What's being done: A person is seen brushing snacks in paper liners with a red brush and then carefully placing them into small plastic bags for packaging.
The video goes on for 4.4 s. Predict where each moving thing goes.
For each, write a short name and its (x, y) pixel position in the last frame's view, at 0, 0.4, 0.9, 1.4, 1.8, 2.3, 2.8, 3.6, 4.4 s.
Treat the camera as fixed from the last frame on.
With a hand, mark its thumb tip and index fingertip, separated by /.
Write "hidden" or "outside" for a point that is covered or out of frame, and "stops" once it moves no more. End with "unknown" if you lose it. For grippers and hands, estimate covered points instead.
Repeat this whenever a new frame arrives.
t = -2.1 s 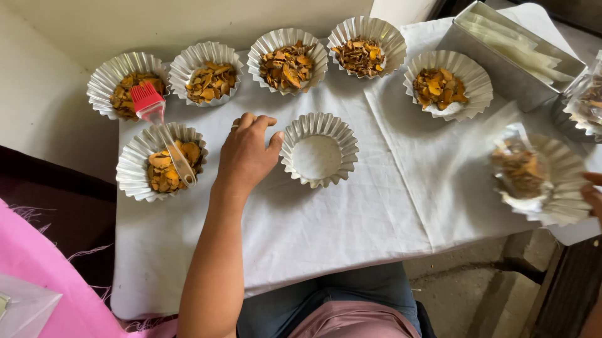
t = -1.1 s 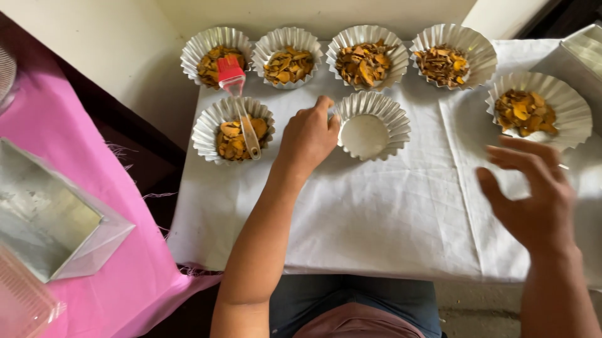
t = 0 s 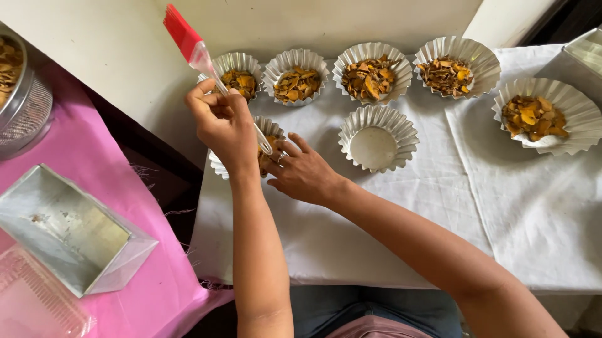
red silicone brush with clear handle: (214, 77) (221, 80) (249, 79) (326, 151) (338, 104) (271, 86) (273, 87) (316, 125) (298, 123)
fluted metal tin of dried slices: (248, 148) (299, 140) (342, 136) (347, 139) (347, 139) (344, 141) (345, 158) stops
fluted metal tin: (378, 138) (378, 138) (426, 143) stops
dried orange slice: hidden hidden hidden hidden hidden hidden hidden (374, 128) (418, 143)
left hand: (230, 95)/(214, 86) (238, 93)/(224, 84) (259, 94)/(249, 81) (332, 145)/(345, 141) (363, 136)/(365, 122) (306, 95)/(308, 91) (311, 96)/(310, 90) (341, 116)/(334, 119) (331, 108)/(324, 111)
right hand: (266, 180)/(268, 164) (316, 168)/(314, 156) (361, 172)/(362, 160) (365, 127)/(368, 94) (351, 148)/(354, 132) (346, 183)/(348, 172) (358, 153)/(358, 142) (370, 126)/(375, 122) (419, 122)/(427, 109)

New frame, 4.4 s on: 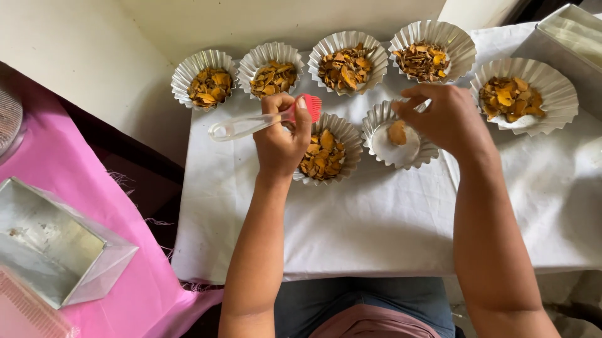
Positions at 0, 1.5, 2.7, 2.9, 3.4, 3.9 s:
red silicone brush with clear handle: (267, 119) (265, 126) (286, 139) (286, 137) (302, 147) (288, 145)
dried orange slice: hidden hidden (336, 120) (333, 117) (351, 112) (356, 118)
left hand: (301, 102)/(294, 105) (294, 103)/(287, 99) (308, 111)/(303, 105) (306, 110)/(301, 103) (329, 120)/(324, 116) (325, 119)/(319, 116)
right hand: (394, 111)/(402, 97) (337, 143)/(325, 131) (345, 125)/(347, 119) (342, 128)/(345, 121) (351, 113)/(348, 108) (353, 113)/(350, 104)

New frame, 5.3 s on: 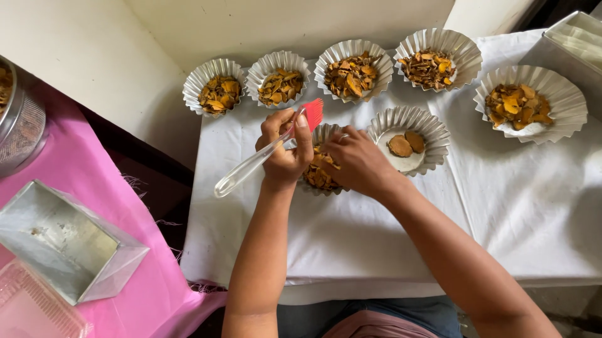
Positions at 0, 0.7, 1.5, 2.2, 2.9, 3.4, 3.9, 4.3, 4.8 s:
red silicone brush with clear handle: (270, 148) (270, 156) (269, 139) (274, 142) (273, 143) (264, 139) (266, 142) (258, 156) (263, 146)
dried orange slice: hidden (326, 144) (378, 124) (412, 154) (412, 154) (412, 154) (412, 154) hidden hidden
dried orange slice: hidden hidden hidden hidden hidden hidden hidden (334, 148) (342, 139)
left hand: (299, 117)/(291, 111) (302, 121)/(295, 117) (300, 120)/(297, 118) (304, 119)/(298, 113) (304, 124)/(301, 121) (294, 115)/(288, 109) (295, 116)/(290, 109) (296, 127)/(290, 122) (302, 127)/(299, 125)
right hand: (322, 165)/(323, 152) (333, 145)/(333, 140) (382, 127)/(384, 124) (326, 169)/(327, 162) (348, 131)/(343, 122) (369, 137)/(366, 127) (328, 174)/(329, 168) (333, 148)/(334, 141) (339, 132)/(341, 130)

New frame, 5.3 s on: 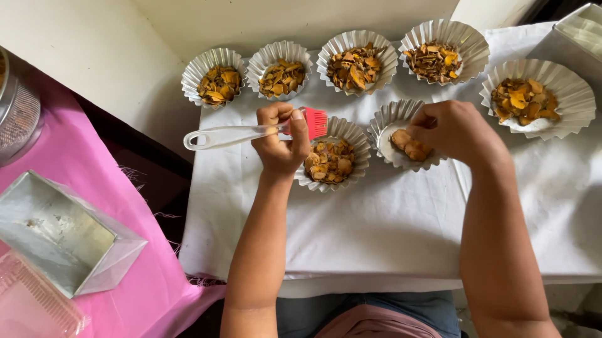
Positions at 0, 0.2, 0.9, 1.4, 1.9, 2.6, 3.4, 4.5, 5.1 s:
red silicone brush with clear handle: (257, 132) (257, 132) (248, 137) (254, 146) (262, 137) (257, 137) (277, 132) (267, 132) (268, 138)
dried orange slice: hidden hidden (336, 143) (342, 128) hidden hidden hidden hidden hidden
left hand: (296, 115)/(290, 110) (296, 112)/(291, 109) (290, 113)/(286, 110) (299, 118)/(295, 116) (297, 116)/(291, 111) (292, 111)/(286, 106) (310, 116)/(308, 113) (301, 110)/(297, 105) (302, 113)/(299, 116)
right hand: (416, 131)/(417, 128) (395, 123)/(398, 121) (334, 140)/(336, 136) (348, 116)/(352, 123) (411, 127)/(414, 128) (316, 176)/(319, 166) (350, 126)/(348, 120) (330, 161)/(330, 154) (342, 134)/(340, 128)

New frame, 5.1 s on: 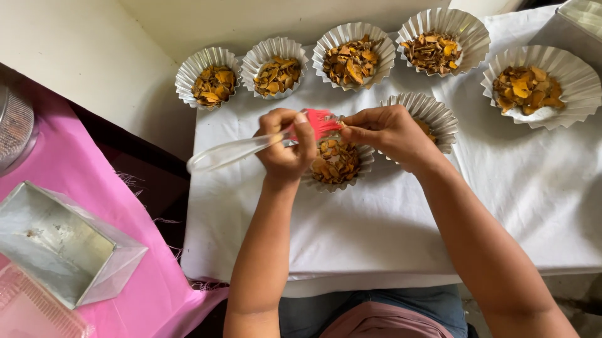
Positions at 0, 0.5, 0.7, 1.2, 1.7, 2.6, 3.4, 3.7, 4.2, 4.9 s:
red silicone brush with clear handle: (265, 142) (259, 130) (263, 129) (259, 128) (260, 129) (277, 136) (256, 146) (254, 144) (264, 144) (249, 151)
dried orange slice: (342, 124) (352, 116) hidden hidden hidden hidden hidden hidden hidden hidden
left hand: (299, 115)/(296, 117) (297, 112)/(294, 113) (299, 113)/(294, 111) (294, 110)/(289, 104) (295, 108)/(290, 102) (310, 118)/(306, 115) (294, 118)/(287, 111) (294, 117)/(287, 110) (300, 118)/(295, 111) (300, 124)/(293, 119)
right hand: (342, 134)/(339, 127) (358, 127)/(356, 118) (405, 120)/(407, 119) (333, 169)/(337, 149) (331, 160)/(331, 154) (350, 116)/(351, 118) (413, 103)/(412, 98) (350, 143)/(351, 133) (337, 159)/(343, 154) (345, 125)/(344, 124)

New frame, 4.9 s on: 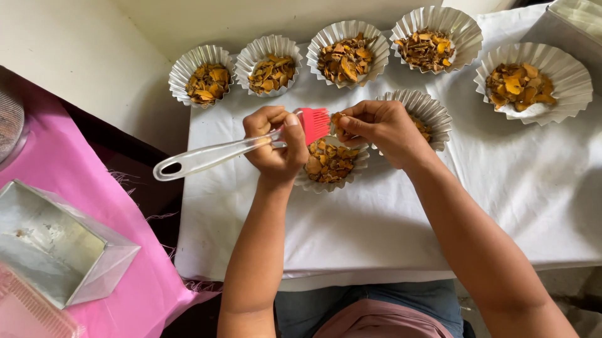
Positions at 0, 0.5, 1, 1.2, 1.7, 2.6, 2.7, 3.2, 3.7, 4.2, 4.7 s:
red silicone brush with clear handle: (245, 146) (255, 134) (254, 133) (256, 132) (244, 133) (227, 130) (234, 127) (231, 126) (233, 124) (247, 124) (231, 127)
dried orange slice: (339, 123) (416, 129) hidden hidden hidden hidden hidden hidden hidden hidden hidden
dried orange slice: hidden hidden hidden hidden hidden hidden hidden hidden (334, 156) (345, 126) (355, 117)
left hand: (295, 118)/(288, 113) (292, 112)/(286, 106) (289, 107)/(286, 99) (291, 107)/(287, 100) (286, 108)/(280, 100) (272, 105)/(263, 100) (276, 106)/(266, 99) (271, 101)/(263, 97) (275, 101)/(266, 97) (290, 109)/(282, 105) (276, 106)/(268, 102)
right hand: (341, 120)/(341, 120) (416, 119)/(417, 120) (334, 170)/(340, 151) (338, 166)/(339, 156) (333, 138)/(330, 130) (397, 111)/(394, 106) (404, 124)/(402, 121) (330, 168)/(333, 158) (332, 157)/(333, 150) (348, 118)/(341, 113) (362, 109)/(353, 103)

